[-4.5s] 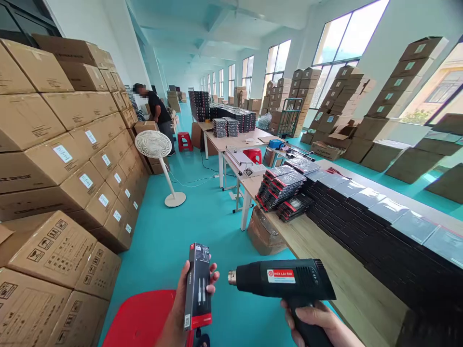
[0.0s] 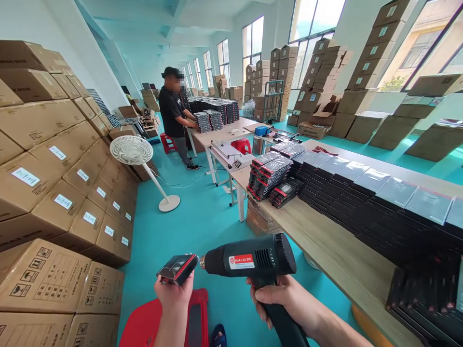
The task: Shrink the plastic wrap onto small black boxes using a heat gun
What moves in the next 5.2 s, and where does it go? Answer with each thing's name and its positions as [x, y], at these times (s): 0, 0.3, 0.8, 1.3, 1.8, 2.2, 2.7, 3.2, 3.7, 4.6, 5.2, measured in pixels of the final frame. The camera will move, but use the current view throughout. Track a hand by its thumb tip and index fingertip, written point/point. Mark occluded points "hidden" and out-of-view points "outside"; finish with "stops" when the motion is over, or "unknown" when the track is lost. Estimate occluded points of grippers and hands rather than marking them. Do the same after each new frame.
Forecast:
black heat gun: [252, 260] [253, 253] [259, 255] [268, 276] [267, 248] [244, 254] [248, 248] [256, 241] [252, 246] [248, 292] [229, 258]
small black box in plastic wrap: [178, 268] [180, 266] [181, 269] [184, 264] [200, 259] [193, 265] [196, 266] [199, 260] [199, 261] [189, 275] [201, 297]
left hand: [167, 269]/[172, 257] [165, 264]/[172, 255] [174, 264]/[179, 250] [174, 265]/[178, 249] [196, 264]/[194, 255] [198, 270]/[196, 262] [198, 272]/[197, 262] [197, 270]/[195, 257] [194, 269]/[196, 258] [178, 270]/[182, 259] [196, 265]/[208, 263]
right hand: [256, 295]/[250, 289] [251, 288]/[247, 283] [267, 287]/[258, 280] [276, 319]/[269, 312] [268, 285]/[263, 281] [252, 287]/[249, 278] [251, 282]/[249, 272] [264, 271]/[259, 265] [252, 280]/[248, 272] [266, 337]/[266, 335] [244, 289]/[239, 280]

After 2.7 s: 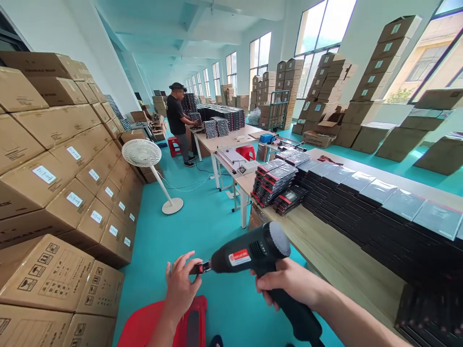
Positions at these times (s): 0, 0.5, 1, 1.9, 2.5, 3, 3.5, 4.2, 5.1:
black heat gun: [252, 252] [260, 245] [256, 250] [250, 297] [232, 261] [231, 247] [240, 241] [242, 240] [241, 289]
small black box in plastic wrap: [198, 269] [202, 263] [201, 264] [190, 278] [202, 301] [205, 297] [205, 291] [206, 288] hidden
left hand: [200, 275]/[199, 265] [199, 273]/[197, 260] [196, 272]/[199, 261] [180, 272]/[185, 261] [198, 268]/[210, 267] [198, 265]/[212, 271] [199, 264]/[211, 267] [197, 261]/[212, 261] unknown
right hand: [255, 285]/[252, 276] [268, 275]/[263, 269] [255, 283]/[251, 276] [269, 342]/[269, 340] [247, 292]/[242, 284] [236, 274]/[235, 266] [238, 271]/[238, 263] [247, 278]/[244, 270] [256, 320]/[255, 318]

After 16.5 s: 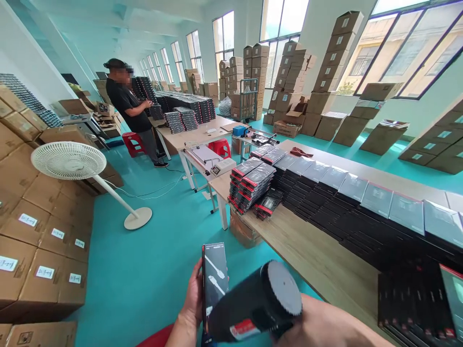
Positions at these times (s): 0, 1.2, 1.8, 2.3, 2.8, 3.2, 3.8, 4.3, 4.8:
black heat gun: [255, 307] hidden [260, 252] [249, 242] [257, 275] [253, 301] [246, 287] [249, 270] [253, 267]
small black box in plastic wrap: [215, 281] [204, 274] [209, 291] [209, 294] [205, 286] [201, 280] [187, 272] stops
left hand: [207, 258]/[220, 261] [195, 255]/[210, 253] [205, 261]/[217, 269] [206, 262]/[217, 271] [199, 260]/[212, 263] [194, 258]/[209, 255] [174, 267]/[182, 263] [174, 270]/[181, 266] [173, 273]/[181, 264]

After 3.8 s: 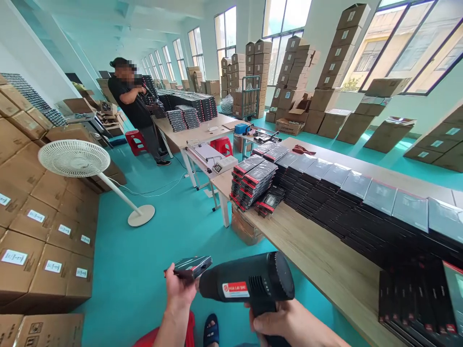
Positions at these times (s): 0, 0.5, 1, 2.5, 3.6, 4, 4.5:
black heat gun: [248, 281] [251, 265] [255, 262] [252, 241] [279, 259] [281, 255] [250, 291]
small black box in plastic wrap: [191, 267] [189, 270] [192, 269] [208, 282] [208, 288] [215, 290] [218, 277]
left hand: [178, 262]/[186, 258] [178, 264]/[185, 262] [177, 268]/[184, 260] [203, 268]/[202, 266] [200, 263]/[214, 255] [211, 262]/[225, 264] [213, 261]/[226, 260]
right hand: [253, 320]/[248, 311] [252, 306]/[250, 299] [260, 292]/[254, 285] [256, 273]/[252, 267] [284, 278]/[275, 278] [284, 274]/[275, 274] [270, 320]/[266, 313]

